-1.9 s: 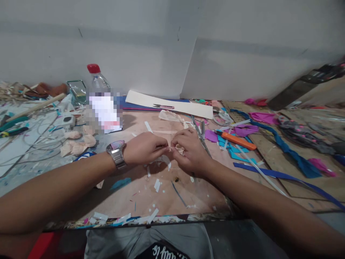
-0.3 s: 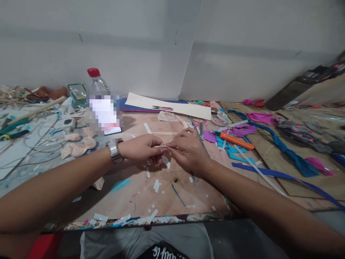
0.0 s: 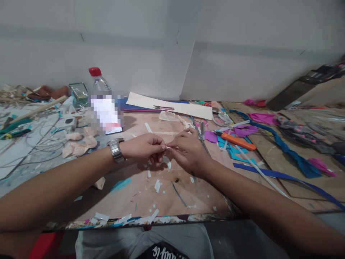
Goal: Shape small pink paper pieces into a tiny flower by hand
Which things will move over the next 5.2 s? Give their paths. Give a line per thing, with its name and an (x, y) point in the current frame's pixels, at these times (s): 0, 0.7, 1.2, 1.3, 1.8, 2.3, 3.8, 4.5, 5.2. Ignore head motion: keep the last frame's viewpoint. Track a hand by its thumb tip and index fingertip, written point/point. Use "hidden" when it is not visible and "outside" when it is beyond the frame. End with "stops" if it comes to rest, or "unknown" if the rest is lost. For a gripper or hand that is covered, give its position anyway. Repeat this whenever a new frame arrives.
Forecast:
left hand: (173, 149)/(163, 155) (171, 151)/(164, 154) (169, 151)/(164, 157) (169, 152)/(165, 157) (172, 150)/(164, 155) (172, 147)/(164, 154) (166, 146)/(161, 151) stops

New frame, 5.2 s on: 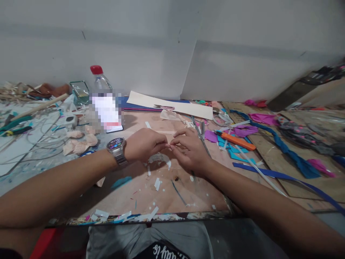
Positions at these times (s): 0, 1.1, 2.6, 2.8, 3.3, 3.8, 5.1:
left hand: (168, 145)/(160, 148) (170, 147)/(161, 155) (168, 145)/(165, 149) stops

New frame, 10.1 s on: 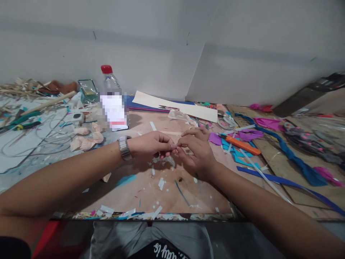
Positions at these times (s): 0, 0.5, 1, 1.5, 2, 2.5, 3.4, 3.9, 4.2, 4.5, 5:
pale pink crepe paper strip: (176, 147) (179, 145) (179, 144) stops
left hand: (181, 148)/(172, 154) (177, 146)/(173, 149) (177, 144)/(176, 144) (177, 143)/(179, 144) stops
right hand: (176, 147)/(179, 148) (179, 144)/(180, 147) (179, 145)/(181, 147) (181, 144)/(182, 146) (181, 144)/(182, 146) (181, 143)/(183, 144) (179, 142)/(184, 140) (178, 144)/(183, 141) (178, 145)/(181, 142) (179, 144)/(181, 145) (179, 143)/(182, 145)

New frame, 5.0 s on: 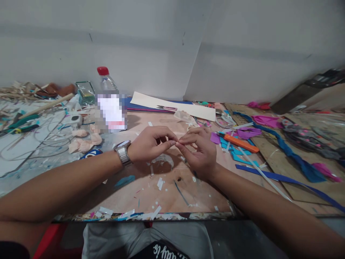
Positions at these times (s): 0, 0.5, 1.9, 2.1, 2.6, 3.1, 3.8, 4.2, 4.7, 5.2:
right hand: (177, 143)/(180, 144) (175, 144)/(180, 145) (175, 143)/(180, 141) (176, 143)/(179, 142) (175, 143)/(179, 141) (176, 140)/(181, 132) (174, 144)/(181, 141) (175, 143)/(178, 144) (174, 146)/(175, 147) (172, 146)/(174, 146)

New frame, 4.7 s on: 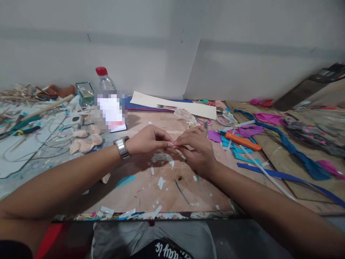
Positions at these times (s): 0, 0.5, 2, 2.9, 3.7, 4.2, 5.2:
right hand: (174, 145)/(176, 146) (172, 145)/(174, 145) (175, 145)/(178, 144) (173, 152)/(178, 149) (175, 154)/(179, 149) (176, 145)/(180, 147) (175, 144)/(179, 145)

